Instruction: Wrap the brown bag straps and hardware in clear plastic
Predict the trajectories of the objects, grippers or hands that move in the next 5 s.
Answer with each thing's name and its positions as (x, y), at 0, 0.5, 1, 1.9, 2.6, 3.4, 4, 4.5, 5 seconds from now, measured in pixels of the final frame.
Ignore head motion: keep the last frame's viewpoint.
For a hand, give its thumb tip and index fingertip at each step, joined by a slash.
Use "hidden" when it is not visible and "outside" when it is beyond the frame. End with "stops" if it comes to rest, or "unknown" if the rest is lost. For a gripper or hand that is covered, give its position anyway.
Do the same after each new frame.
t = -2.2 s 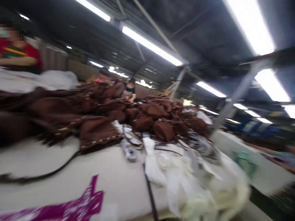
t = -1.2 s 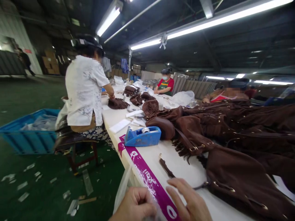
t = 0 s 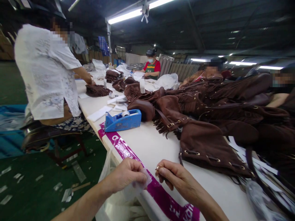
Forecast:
brown bag strap with metal clasp: (165, 175) (166, 176) (167, 173) (167, 178) (164, 182) (163, 184) (164, 188) (165, 190) (174, 185)
clear plastic sleeve: (137, 186) (143, 189) (147, 185) (152, 185) (150, 193) (154, 196) (155, 205) (155, 206) (165, 205)
left hand: (146, 181)/(145, 183) (150, 184)/(149, 186) (153, 181)/(152, 184) (158, 182)/(157, 185) (159, 184)/(156, 193) (159, 192)/(165, 199) (171, 188)/(174, 179) (163, 210)/(164, 209) (174, 204)/(171, 210)
right hand: (157, 169)/(159, 180) (161, 168)/(161, 180) (165, 167)/(163, 178) (165, 171)/(172, 187) (164, 186)/(158, 184) (167, 185)/(163, 188) (170, 189)/(163, 188) (170, 193)/(167, 195) (182, 185)/(183, 188)

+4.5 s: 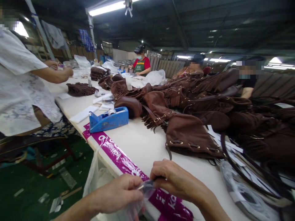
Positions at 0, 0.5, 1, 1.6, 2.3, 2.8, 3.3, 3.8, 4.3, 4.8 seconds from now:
brown bag strap with metal clasp: (153, 182) (163, 176) (165, 177) (168, 169) (162, 167) (167, 167) (165, 162) (170, 165) (207, 181) (256, 215)
clear plastic sleeve: (139, 199) (149, 196) (157, 196) (160, 189) (161, 182) (162, 178) (163, 167) (170, 169) (208, 185) outside
left hand: (146, 201)/(148, 200) (156, 193)/(154, 199) (169, 184)/(165, 192) (169, 181)/(165, 187) unknown
right hand: (154, 184)/(151, 186) (166, 174)/(166, 178) (166, 175)/(165, 176) (175, 169)/(166, 160) (177, 161)/(171, 160) (175, 162)/(175, 164) (173, 143)/(170, 145) (181, 139)/(177, 147) (207, 181)/(200, 185) outside

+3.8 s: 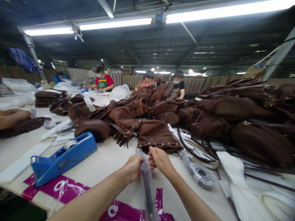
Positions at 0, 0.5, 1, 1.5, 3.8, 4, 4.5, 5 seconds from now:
brown bag strap with metal clasp: (146, 180) (170, 181) (200, 190) (191, 167) (162, 160) (163, 159) (178, 177) (170, 173)
clear plastic sleeve: (147, 184) (172, 185) (206, 200) (196, 166) (163, 161) (164, 159) (179, 177) (170, 173)
brown fringed bag with gold eyelets: (157, 135) (157, 135) (157, 143) (156, 148) (153, 147) stops
white and tan paper strip: hidden hidden hidden hidden (183, 133) (184, 152) hidden hidden
left hand: (145, 160)/(150, 160) (157, 173)/(158, 163) (188, 179)/(192, 183) (191, 169)/(189, 181) (160, 155)/(161, 160) (159, 154)/(160, 161) (170, 173)/(174, 174) (173, 170)/(171, 176)
right hand: (149, 149)/(148, 157) (169, 182)/(168, 187) outside/(203, 211) (191, 166)/(188, 154) (184, 121)/(187, 125) (183, 143)/(180, 146) (187, 181)/(181, 165) (181, 172)/(172, 167)

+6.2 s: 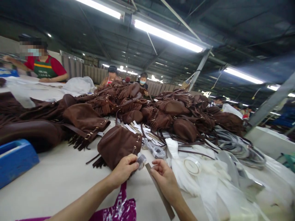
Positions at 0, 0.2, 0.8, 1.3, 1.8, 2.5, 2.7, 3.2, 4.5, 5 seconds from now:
brown bag strap with metal clasp: (140, 161) (141, 162) (143, 167) stops
clear plastic sleeve: (141, 161) (141, 161) (143, 167) (143, 165) (142, 166) (141, 164) (143, 165) (143, 166) (142, 169) (143, 166)
white and tan paper strip: (159, 190) (155, 188) (155, 187) (152, 179) (147, 174) (143, 174) (144, 171) (149, 177) (144, 161) (146, 166)
left hand: (140, 166)/(140, 168) (140, 167)/(140, 170) (140, 172)/(143, 163) (141, 171)/(141, 167) (141, 172)/(141, 167) (139, 170)/(139, 165) (140, 171)/(142, 166) (142, 175)/(146, 166) (142, 169)/(139, 170) (142, 167)/(141, 169)
right hand: (150, 169)/(152, 165) (145, 168)/(151, 168) (145, 168)/(149, 166) (144, 166)/(147, 158) (146, 174)/(148, 180) (141, 170)/(143, 172) (141, 169)/(141, 171) (146, 167)/(146, 170) (146, 162)/(144, 165) (144, 167)/(149, 167)

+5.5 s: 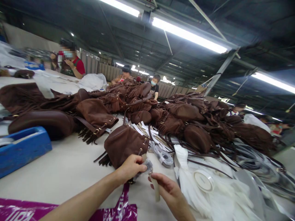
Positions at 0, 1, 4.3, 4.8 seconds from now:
brown bag strap with metal clasp: (146, 167) (146, 171) (140, 172) (141, 168)
clear plastic sleeve: (147, 167) (146, 172) (139, 173) (140, 169)
white and tan paper strip: (155, 186) (149, 170) (146, 172) (143, 168)
left hand: (148, 169)/(145, 169) (145, 175)/(143, 175) (144, 167)/(144, 168) (134, 137)/(135, 140)
right hand: (155, 183)/(151, 179) (149, 171)/(153, 177) (150, 174)/(141, 168) unknown

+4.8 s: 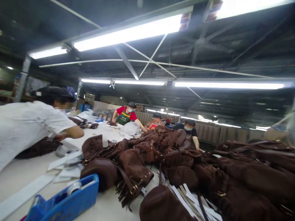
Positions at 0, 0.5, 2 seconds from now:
left hand: (183, 215)/outside outside unknown

